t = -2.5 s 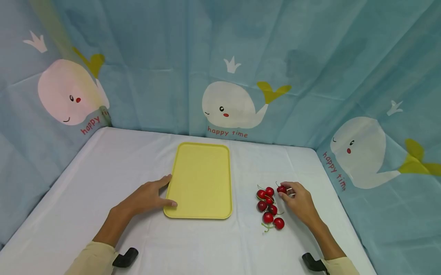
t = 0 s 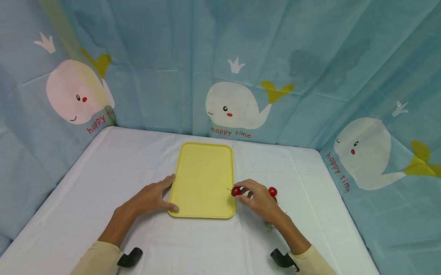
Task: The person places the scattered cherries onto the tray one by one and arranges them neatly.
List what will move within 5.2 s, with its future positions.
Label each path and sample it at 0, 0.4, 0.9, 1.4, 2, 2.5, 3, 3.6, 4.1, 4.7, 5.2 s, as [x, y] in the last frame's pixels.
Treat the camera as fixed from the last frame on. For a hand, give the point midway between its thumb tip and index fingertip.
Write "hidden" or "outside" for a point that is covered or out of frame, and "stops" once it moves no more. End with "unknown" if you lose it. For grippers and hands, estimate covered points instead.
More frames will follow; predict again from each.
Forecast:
dark red cherry: [236, 192] [226, 193] [215, 197] [207, 200] [198, 200] [194, 201] [192, 198] stops
right hand: [230, 194] [221, 195] [209, 199] [201, 203] [191, 204] [186, 203] [185, 202] [187, 201] [191, 200] [204, 200] [216, 203]

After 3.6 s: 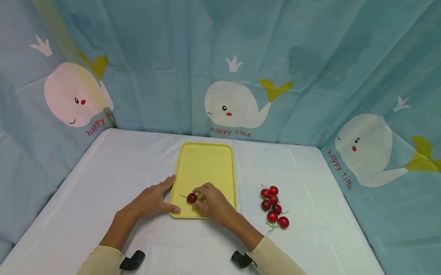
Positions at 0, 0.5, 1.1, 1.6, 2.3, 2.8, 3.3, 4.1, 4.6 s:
right hand: [187, 201] [192, 201] [205, 200] [217, 203] [233, 205] [245, 207] [255, 208] [275, 207] [279, 210]

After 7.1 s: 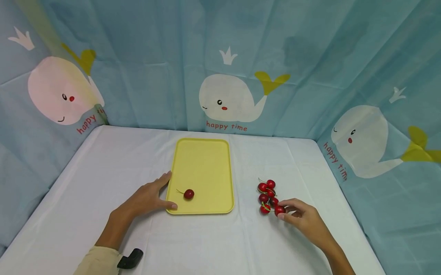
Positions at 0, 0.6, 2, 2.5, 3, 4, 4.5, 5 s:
red cherry with green stem: [280, 211] [278, 211] [266, 207] [256, 201] [248, 195] [230, 189] [222, 186] [215, 185]
right hand: [274, 212] [273, 212] [262, 208] [252, 203] [243, 197] [224, 190] [217, 187] [210, 186]

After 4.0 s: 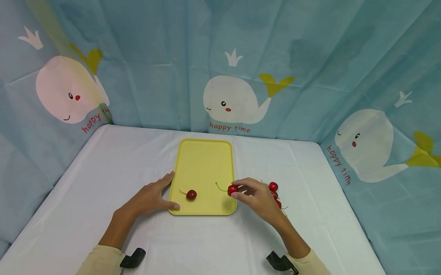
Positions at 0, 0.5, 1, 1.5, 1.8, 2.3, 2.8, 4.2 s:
red cherry with green stem: [233, 190] [225, 187] [218, 186] [211, 185] [209, 184] [203, 184] [200, 183] [198, 182]
right hand: [227, 192] [220, 189] [213, 187] [204, 186] [201, 186] [197, 185] [193, 185] [191, 183]

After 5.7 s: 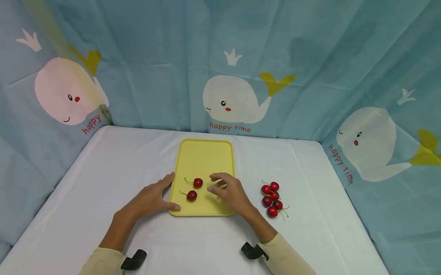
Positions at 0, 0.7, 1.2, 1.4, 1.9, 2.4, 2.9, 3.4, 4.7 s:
right hand: [204, 184] [218, 187] [230, 191] [234, 192] [243, 196] [251, 199] [260, 203] [264, 208] [267, 219]

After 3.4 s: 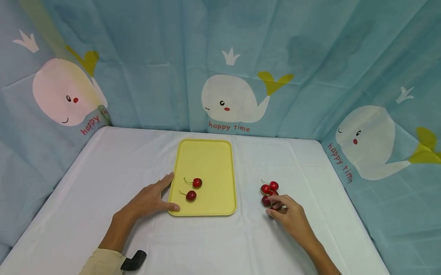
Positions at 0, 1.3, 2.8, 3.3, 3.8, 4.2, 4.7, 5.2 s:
red cherry with green stem: hidden [273, 214] [266, 203] [261, 201] [255, 197] [248, 194] [243, 188] [234, 184]
right hand: [264, 208] [267, 219] [260, 206] [255, 205] [249, 200] [243, 197] [238, 191] [228, 187]

